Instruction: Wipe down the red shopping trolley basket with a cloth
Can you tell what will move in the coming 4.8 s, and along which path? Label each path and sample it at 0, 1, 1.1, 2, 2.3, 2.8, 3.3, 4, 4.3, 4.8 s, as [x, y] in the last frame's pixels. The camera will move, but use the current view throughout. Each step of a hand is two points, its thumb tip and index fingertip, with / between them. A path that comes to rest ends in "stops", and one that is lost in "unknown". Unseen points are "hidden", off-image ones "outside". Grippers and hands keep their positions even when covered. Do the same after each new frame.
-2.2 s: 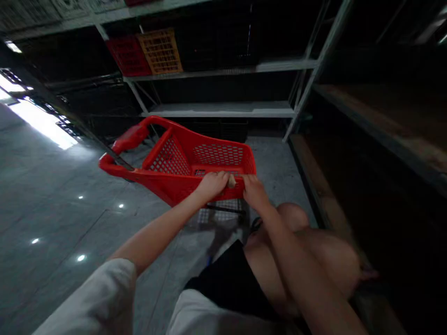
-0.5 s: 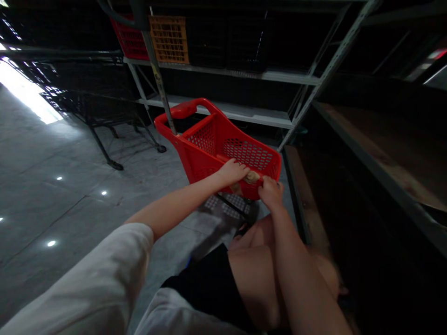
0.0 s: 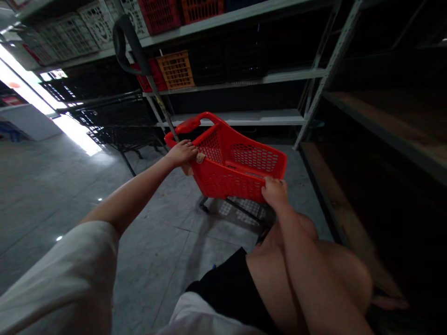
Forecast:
red shopping trolley: [227, 163] [231, 160] [231, 160] [222, 166] [218, 163] [207, 156] [202, 161] [218, 151] [232, 150] [245, 152]
beige cloth: [196, 161] [246, 181] [245, 185] [230, 188] [257, 190] [221, 199] [249, 190] [218, 199] [225, 202] [233, 192]
left hand: [192, 154]/[194, 154] [238, 164]/[228, 168] [230, 165]/[217, 171] [235, 177]/[219, 178] [223, 174]/[210, 174] [228, 177]/[220, 185] [215, 190]/[207, 198] [218, 184]/[215, 189] [215, 182]/[211, 194] [211, 183]/[204, 192]
right hand: [265, 185]/[263, 182] [245, 182]/[247, 165] [245, 180]/[242, 173] [237, 180]/[236, 178] [262, 184]/[261, 183] [228, 191]/[225, 187] [251, 184]/[243, 183] [222, 192]/[218, 188] [226, 192]/[221, 190] [241, 179]/[234, 181]

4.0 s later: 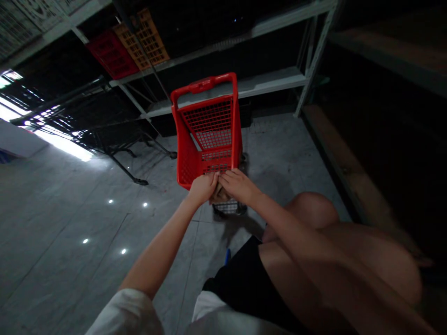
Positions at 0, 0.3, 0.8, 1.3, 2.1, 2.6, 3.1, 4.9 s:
red shopping trolley: [210, 138] [226, 133] [241, 132] [246, 132] [263, 145] [274, 142] [269, 141] [264, 140]
beige cloth: [220, 193] [228, 195] [235, 182] [235, 178] [231, 181] [237, 168] [294, 152] hidden
left hand: [217, 176]/[215, 181] [213, 175]/[211, 187] [209, 176]/[204, 187] [227, 164]/[226, 169] [210, 173]/[211, 185] [236, 177]/[230, 167] [230, 175]/[222, 169] [239, 177]/[231, 180]
right hand: [222, 184]/[218, 180] [228, 184]/[221, 182] [242, 166]/[235, 169] [232, 170]/[227, 158] [242, 172]/[237, 169] [239, 167]/[237, 164] [316, 132]/[307, 133] unknown

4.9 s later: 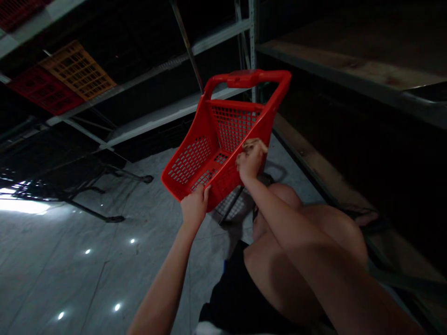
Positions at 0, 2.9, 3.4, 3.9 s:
red shopping trolley: [222, 147] [204, 146] [204, 147] [198, 149]
beige cloth: hidden [206, 191] [212, 179] [235, 155]
left hand: [208, 188]/[203, 193] [196, 184]/[201, 198] [191, 191]/[193, 198] [206, 158]/[205, 167]

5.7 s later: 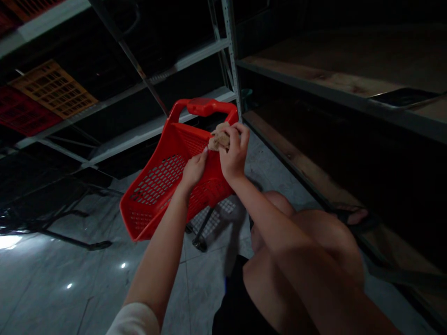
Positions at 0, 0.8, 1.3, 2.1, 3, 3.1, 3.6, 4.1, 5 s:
red shopping trolley: [183, 174] [183, 174] [179, 171] [182, 171] [180, 179] [177, 179] [171, 181] [170, 173] [188, 166]
beige cloth: [221, 139] [231, 132] [219, 189] hidden [221, 141] [235, 125] [182, 183] [192, 159] [179, 140]
right hand: [222, 146]/[218, 134] [222, 149]/[219, 136] [216, 189]/[218, 174] unknown

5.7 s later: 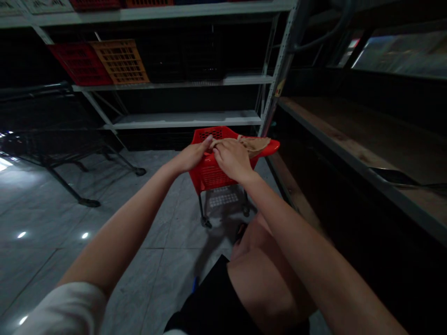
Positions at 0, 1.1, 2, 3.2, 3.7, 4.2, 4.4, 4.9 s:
beige cloth: [253, 145] [234, 144] [245, 140] [250, 160] [255, 147] [239, 152] [231, 154] [231, 151]
left hand: [209, 136]/[216, 149] [211, 144]/[206, 154] [216, 142]/[209, 153] [232, 154]/[230, 154] [217, 147]/[221, 150] [222, 167]/[213, 181] [217, 165]/[210, 177] [220, 163]/[214, 175]
right hand: [216, 149]/[213, 149] [217, 147]/[213, 143] [237, 155]/[232, 146] [250, 165]/[248, 155] [256, 153]/[257, 147] unknown

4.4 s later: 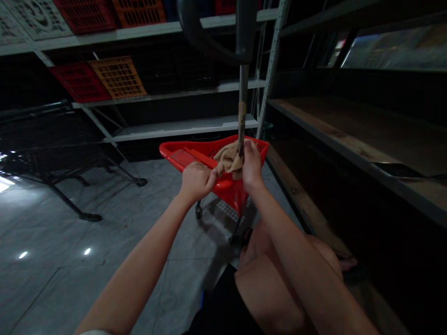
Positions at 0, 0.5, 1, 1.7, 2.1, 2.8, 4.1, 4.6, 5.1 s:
red shopping trolley: [218, 169] [226, 172] [228, 166] [239, 167] [241, 162] [239, 165] [237, 153] [237, 152] hidden
beige cloth: [230, 159] [230, 156] [238, 103] [248, 159] [237, 167] hidden [231, 162] [229, 162] [253, 159]
left hand: [216, 171]/[210, 183] [219, 169]/[215, 181] [222, 167]/[219, 178] [220, 159]/[214, 168] [220, 158]/[210, 167] [212, 153]/[211, 167] [201, 140]/[201, 149] [197, 141]/[199, 148] unknown
right hand: [249, 138]/[236, 143] [237, 147]/[240, 144] [248, 99]/[254, 85] [253, 166]/[251, 162] [227, 180]/[223, 175] unknown

